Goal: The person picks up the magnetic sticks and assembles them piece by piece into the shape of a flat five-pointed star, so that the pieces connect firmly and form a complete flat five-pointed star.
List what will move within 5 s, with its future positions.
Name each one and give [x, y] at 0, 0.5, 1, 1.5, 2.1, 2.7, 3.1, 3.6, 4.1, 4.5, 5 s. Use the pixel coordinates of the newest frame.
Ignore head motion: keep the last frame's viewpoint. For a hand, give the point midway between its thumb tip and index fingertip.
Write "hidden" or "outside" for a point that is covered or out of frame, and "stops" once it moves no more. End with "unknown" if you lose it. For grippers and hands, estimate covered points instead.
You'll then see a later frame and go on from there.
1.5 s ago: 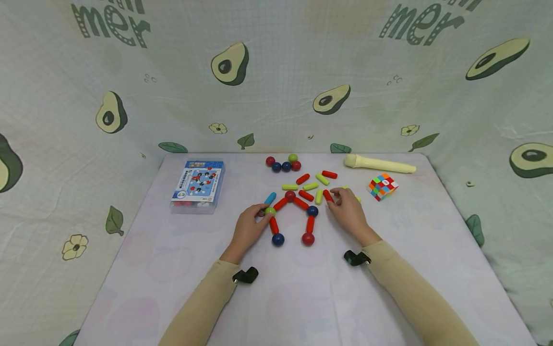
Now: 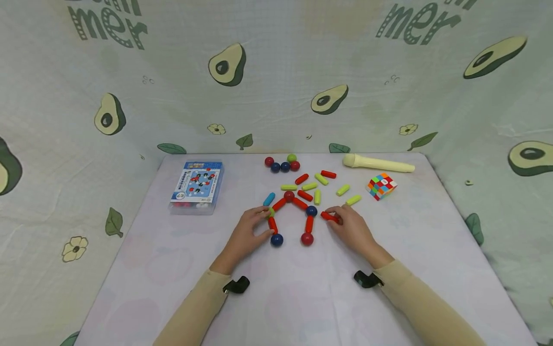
red magnetic stick: [329, 217] [301, 229] [293, 241] stops
left hand: [274, 224] [282, 242] [281, 242] [282, 241] [267, 214] [271, 216] [270, 214] [271, 215] stops
right hand: [329, 220] [303, 234] [292, 244] [294, 243] [313, 213] stops

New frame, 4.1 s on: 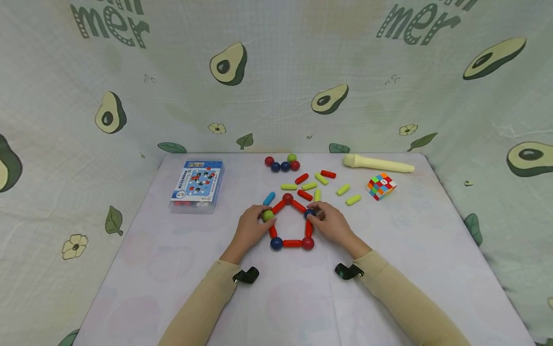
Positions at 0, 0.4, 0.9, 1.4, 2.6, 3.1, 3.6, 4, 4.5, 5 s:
lime green magnetic stick: [317, 196] [317, 196] [317, 196] [317, 196] [317, 195] [320, 203] [324, 217] [315, 236] [312, 234] [311, 234]
left hand: [274, 215] [274, 217] [273, 217] [270, 214] [275, 214] [302, 238] stops
right hand: [311, 214] [310, 215] [311, 214] [311, 214] [318, 195] [322, 203] [324, 220] [316, 240] [313, 239] [313, 237]

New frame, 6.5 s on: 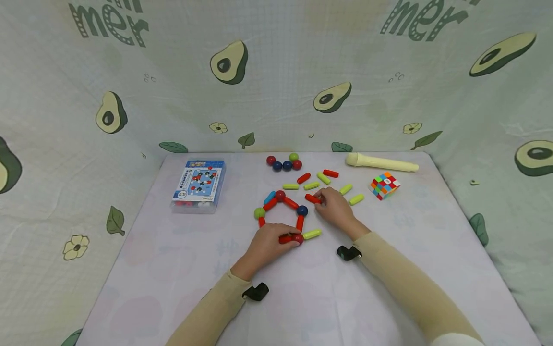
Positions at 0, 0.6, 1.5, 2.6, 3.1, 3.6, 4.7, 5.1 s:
red magnetic stick: [313, 199] [322, 215] [316, 216] stops
right hand: [318, 203] [328, 221] [320, 219] [320, 237] [320, 238] [323, 225] [305, 167] [298, 166]

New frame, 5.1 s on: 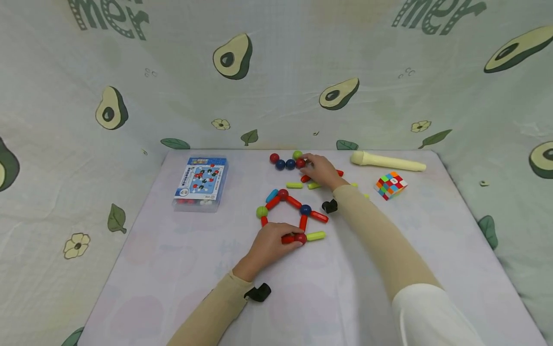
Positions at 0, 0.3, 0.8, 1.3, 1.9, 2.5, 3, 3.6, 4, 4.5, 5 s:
red magnetic ball: [301, 163] [301, 166] [307, 170] [318, 180] [337, 218] [334, 224] [332, 226] [330, 231] stops
left hand: [305, 241] [305, 241] [305, 242] [305, 241] [305, 242] [310, 238] [320, 240] [318, 240] [318, 242] [317, 240] [315, 238]
right hand: [302, 164] [301, 167] [307, 170] [319, 183] [337, 218] [335, 226] [334, 228] [331, 233] stops

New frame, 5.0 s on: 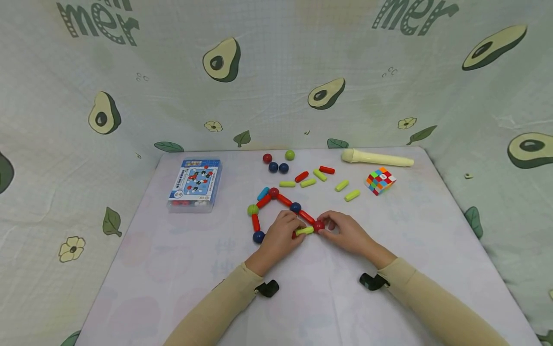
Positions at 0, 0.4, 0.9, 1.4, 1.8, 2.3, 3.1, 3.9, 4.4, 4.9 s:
magnetic stick and ball assembly: [282, 214] [282, 215] [288, 216] [289, 212] [280, 205] [275, 205] [273, 207] [273, 212] [273, 221] [272, 222]
lime green magnetic stick: [304, 231] [305, 232] [309, 237] [307, 234] [297, 225] [290, 226] [288, 229] [284, 236] [280, 246] [277, 247]
red magnetic stick: [307, 217] [307, 219] [313, 224] [313, 221] [304, 213] [297, 215] [296, 217] [294, 225] [293, 238] [291, 239]
red magnetic ball: [318, 226] [319, 228] [323, 235] [323, 233] [312, 225] [304, 227] [302, 231] [298, 239] [294, 254] [291, 256]
lime green magnetic stick: [352, 195] [352, 195] [352, 195] [352, 195] [352, 195] [352, 195] [352, 195] [349, 200] [326, 218] [305, 222]
left hand: [307, 234] [307, 236] [310, 240] [309, 237] [299, 228] [292, 228] [288, 216] [294, 212] [297, 224] [296, 226]
right hand: [321, 229] [321, 232] [326, 239] [325, 237] [314, 228] [306, 230] [333, 215] [352, 203] [326, 221] [306, 226]

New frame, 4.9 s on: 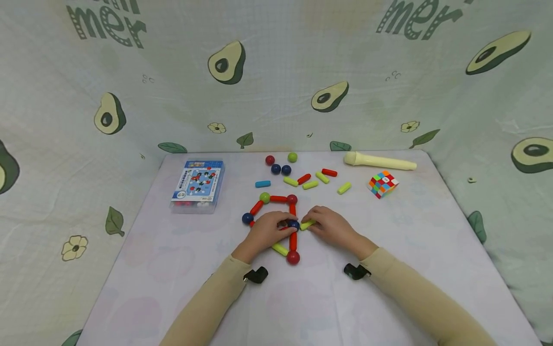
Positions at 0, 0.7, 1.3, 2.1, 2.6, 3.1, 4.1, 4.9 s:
lime green magnetic stick: [344, 188] [344, 188] [341, 192] [332, 203] [313, 206] [305, 206] stops
right hand: [308, 228] [308, 224] [339, 196] [333, 206] [313, 209] [306, 208] [315, 225] [314, 196]

